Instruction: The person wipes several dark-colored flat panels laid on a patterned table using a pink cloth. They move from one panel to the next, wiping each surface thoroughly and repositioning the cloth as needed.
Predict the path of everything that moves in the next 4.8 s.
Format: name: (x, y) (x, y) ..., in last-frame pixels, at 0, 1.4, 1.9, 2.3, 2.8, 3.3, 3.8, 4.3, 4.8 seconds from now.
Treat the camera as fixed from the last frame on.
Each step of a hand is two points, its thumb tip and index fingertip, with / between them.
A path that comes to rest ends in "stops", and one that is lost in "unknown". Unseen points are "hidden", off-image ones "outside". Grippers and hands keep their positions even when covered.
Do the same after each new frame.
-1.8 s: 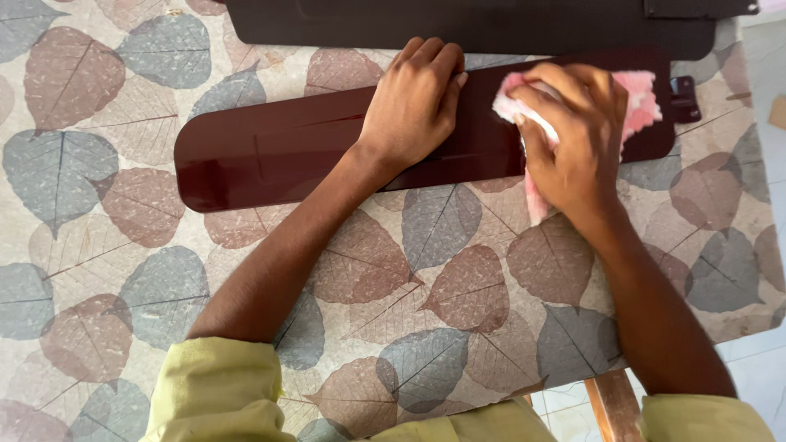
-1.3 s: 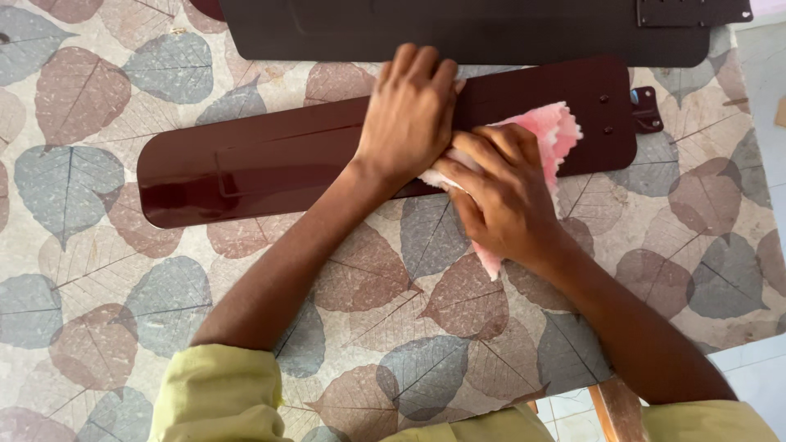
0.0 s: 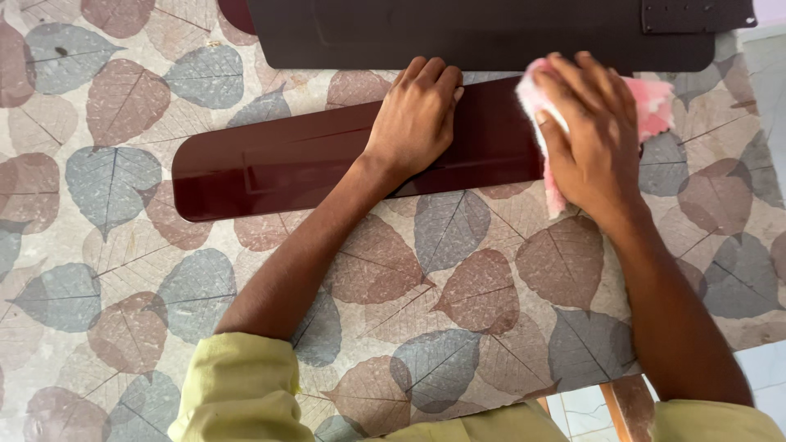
glossy maroon fan blade: (411, 149) (336, 139) (326, 137) (331, 138) (329, 136) (329, 134) (332, 136) (334, 134) (323, 139)
pink and white cloth: (589, 113) (562, 125) (550, 140) (554, 139) (566, 148) (566, 114) (566, 98) (622, 91) (632, 147)
left hand: (452, 91)/(451, 90) (439, 88)/(435, 72) (433, 90)/(434, 68) (439, 90)/(436, 67) (438, 86)/(434, 68) (440, 84)/(432, 73) (435, 77)/(426, 55) (435, 78)/(426, 57) (431, 89)/(426, 75)
right hand: (539, 108)/(542, 73) (513, 152)/(498, 116) (503, 171)/(485, 138) (509, 164)/(496, 127) (522, 164)/(512, 124) (520, 126)/(516, 83) (521, 99)/(517, 53) (575, 73)/(580, 31) (587, 154)/(573, 124)

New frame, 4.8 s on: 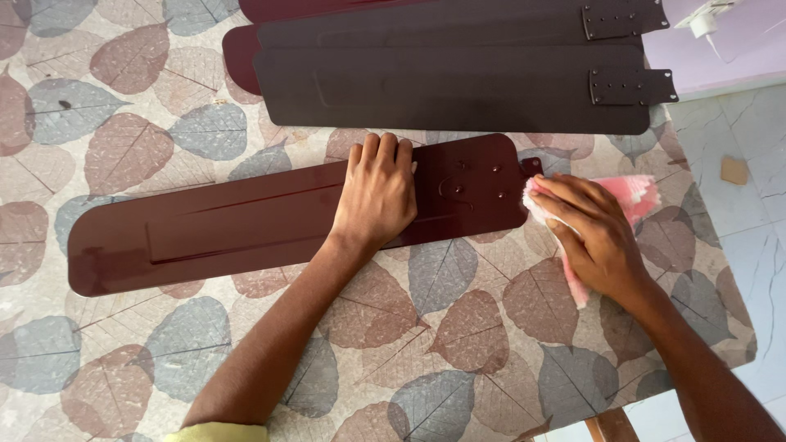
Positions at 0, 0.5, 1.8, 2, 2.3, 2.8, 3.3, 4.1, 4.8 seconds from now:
glossy maroon fan blade: (305, 214) (301, 216) (321, 215) (321, 215) (315, 214) (309, 216) (307, 214) (299, 215) (296, 211)
pink and white cloth: (589, 211) (593, 210) (582, 170) (570, 160) (579, 196) (529, 150) (573, 233) (538, 238) (512, 231)
left hand: (405, 165)/(399, 153) (405, 166)/(399, 155) (409, 170)/(406, 152) (408, 169)/(406, 154) (408, 169)/(406, 160) (416, 169)/(408, 162) (410, 168)/(408, 155) (410, 166)/(417, 159) (393, 169)/(402, 152)
right hand: (551, 218)/(535, 192) (561, 215)/(540, 193) (540, 170)/(521, 153) (527, 160)/(509, 137) (539, 192)/(526, 169) (458, 160)/(452, 147) (535, 249)/(516, 230) (487, 257)/(469, 254) (475, 251)/(450, 245)

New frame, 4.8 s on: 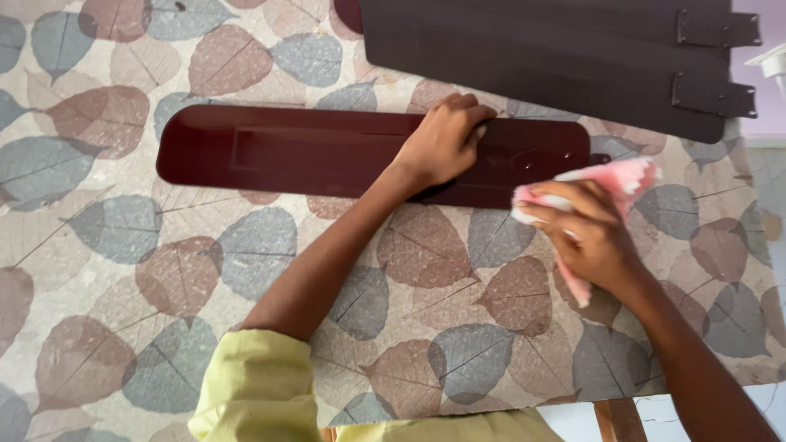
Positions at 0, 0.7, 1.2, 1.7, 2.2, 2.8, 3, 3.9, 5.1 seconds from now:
glossy maroon fan blade: (378, 156) (399, 150) (401, 149) (417, 146) (419, 145) (419, 144) (422, 141) (207, 54) (253, 144)
pink and white cloth: (587, 201) (571, 114) (644, 143) (655, 133) (485, 115) (580, 131) (482, 106) (472, 108) (400, 130)
left hand: (479, 130)/(489, 116) (477, 124)/(497, 80) (463, 119)/(485, 84) (393, 92)/(376, 104) (382, 89)/(376, 96) (387, 87)/(381, 92) (389, 89)/(382, 89) (94, 40)/(121, 56) (257, 182)/(266, 132)
right hand: (543, 219)/(521, 208) (502, 97)/(508, 102) (595, 98)/(601, 126) (598, 91)/(600, 112) (412, 87)/(419, 96) (511, 90)/(514, 106) (406, 73)/(415, 79) (409, 97)/(412, 90) (323, 120)/(319, 75)

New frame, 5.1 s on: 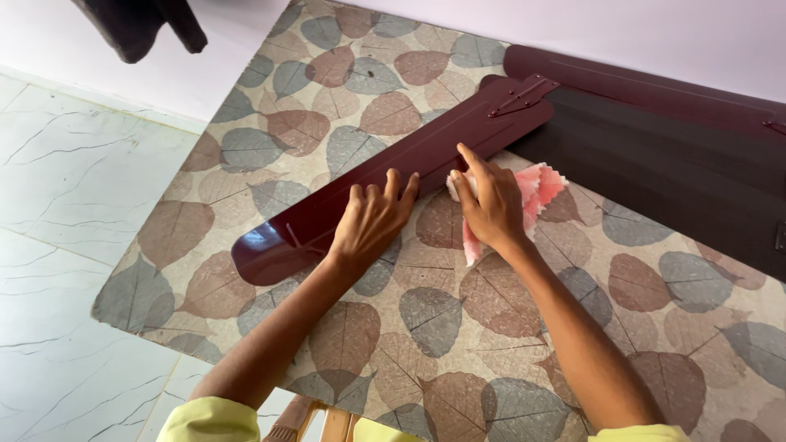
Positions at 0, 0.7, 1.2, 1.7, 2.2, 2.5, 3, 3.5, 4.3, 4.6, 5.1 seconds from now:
glossy maroon fan blade: (399, 174) (304, 134) (303, 131) (302, 128) (286, 125) (278, 118) (309, 121) stops
pink and white cloth: (511, 199) (491, 193) (557, 195) (696, 248) (694, 252) (696, 253) (667, 248) outside outside outside outside
matte dark brown fan blade: (663, 187) (663, 187) (663, 187) (663, 187) (663, 187) (663, 187) (616, 196) (609, 204) (563, 171) (553, 173) (538, 172)
left hand: (385, 204)/(410, 171) (326, 148)/(319, 118) (331, 147)/(319, 119) (468, 118)/(457, 85) (379, 92)/(349, 72) (376, 89)/(346, 65) (582, 185)/(571, 149) (544, 192)/(542, 163) (707, 254)/(715, 227) (706, 251)/(713, 224) (701, 249)/(710, 224)
right hand: (455, 173)/(463, 144) (441, 172)/(441, 156) (509, 165)/(509, 157) (638, 201)/(660, 182) (637, 206)/(660, 188) (638, 207)/(660, 190) (601, 220)/(616, 199) outside (759, 259)/(765, 262) (739, 275)/(729, 264) (731, 279)/(715, 273)

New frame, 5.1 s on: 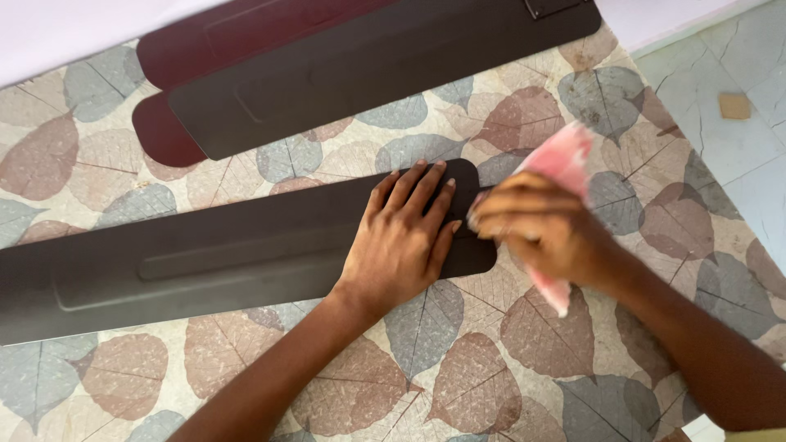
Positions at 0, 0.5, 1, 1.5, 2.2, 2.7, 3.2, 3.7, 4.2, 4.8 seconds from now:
pink and white cloth: (548, 201) (562, 203) (577, 193) (568, 185) (535, 197) (529, 214) (531, 224) (549, 218) (518, 239) (538, 208)
matte dark brown fan blade: (252, 250) (270, 252) (277, 250) (262, 250) (247, 259) (248, 264) (261, 269) (285, 256) (275, 256) (283, 255)
left hand: (455, 222)/(448, 182) (460, 227)/(453, 187) (463, 226)/(455, 186) (464, 229)/(456, 187) (430, 222)/(448, 178) (429, 215)/(449, 173) (430, 218)/(453, 170) (420, 227)/(463, 172) (427, 218)/(460, 170) (412, 209)/(439, 168)
right hand: (498, 221)/(483, 229) (518, 204)/(502, 219) (516, 206)/(511, 205) (508, 180)/(506, 191) (492, 203)/(484, 206) (475, 228)/(475, 235) (484, 254)/(469, 246) (496, 210)/(492, 210) (467, 263)/(451, 258) (490, 213)/(473, 200)

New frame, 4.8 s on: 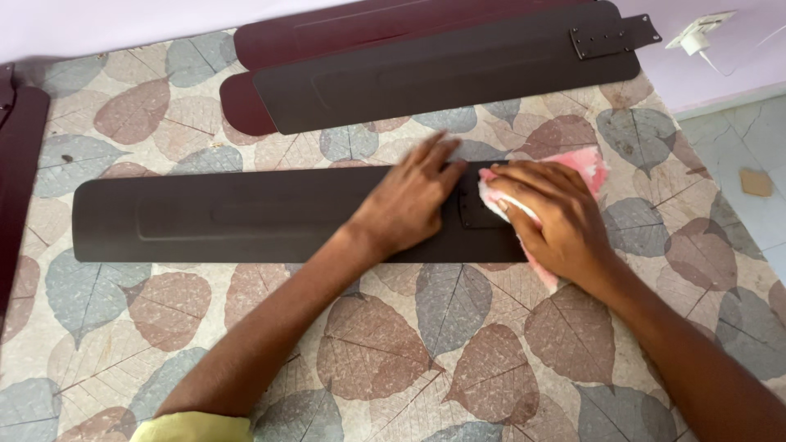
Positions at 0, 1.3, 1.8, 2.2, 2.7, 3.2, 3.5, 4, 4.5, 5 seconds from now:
pink and white cloth: (548, 196) (562, 183) (564, 182) (557, 180) (554, 186) (507, 194) (539, 177) (519, 197) (493, 216) (547, 170)
matte dark brown fan blade: (312, 215) (318, 231) (322, 231) (326, 227) (322, 230) (338, 227) (343, 224) (335, 216) (330, 208) (321, 212)
left hand: (434, 189)/(464, 155) (448, 183)/(449, 159) (430, 187)/(443, 154) (430, 189)/(444, 155) (427, 185)/(445, 146) (430, 181)/(444, 138) (422, 181)/(444, 136) (409, 165)/(432, 126) (395, 152)/(415, 119) (441, 172)/(418, 134)
right hand: (504, 199)/(491, 184) (522, 172)/(508, 161) (521, 180)/(519, 146) (519, 177)/(509, 146) (505, 190)/(505, 152) (461, 215)/(452, 194) (489, 178)/(482, 150) (479, 216)/(458, 189) (455, 249)/(430, 238) (515, 174)/(501, 146)

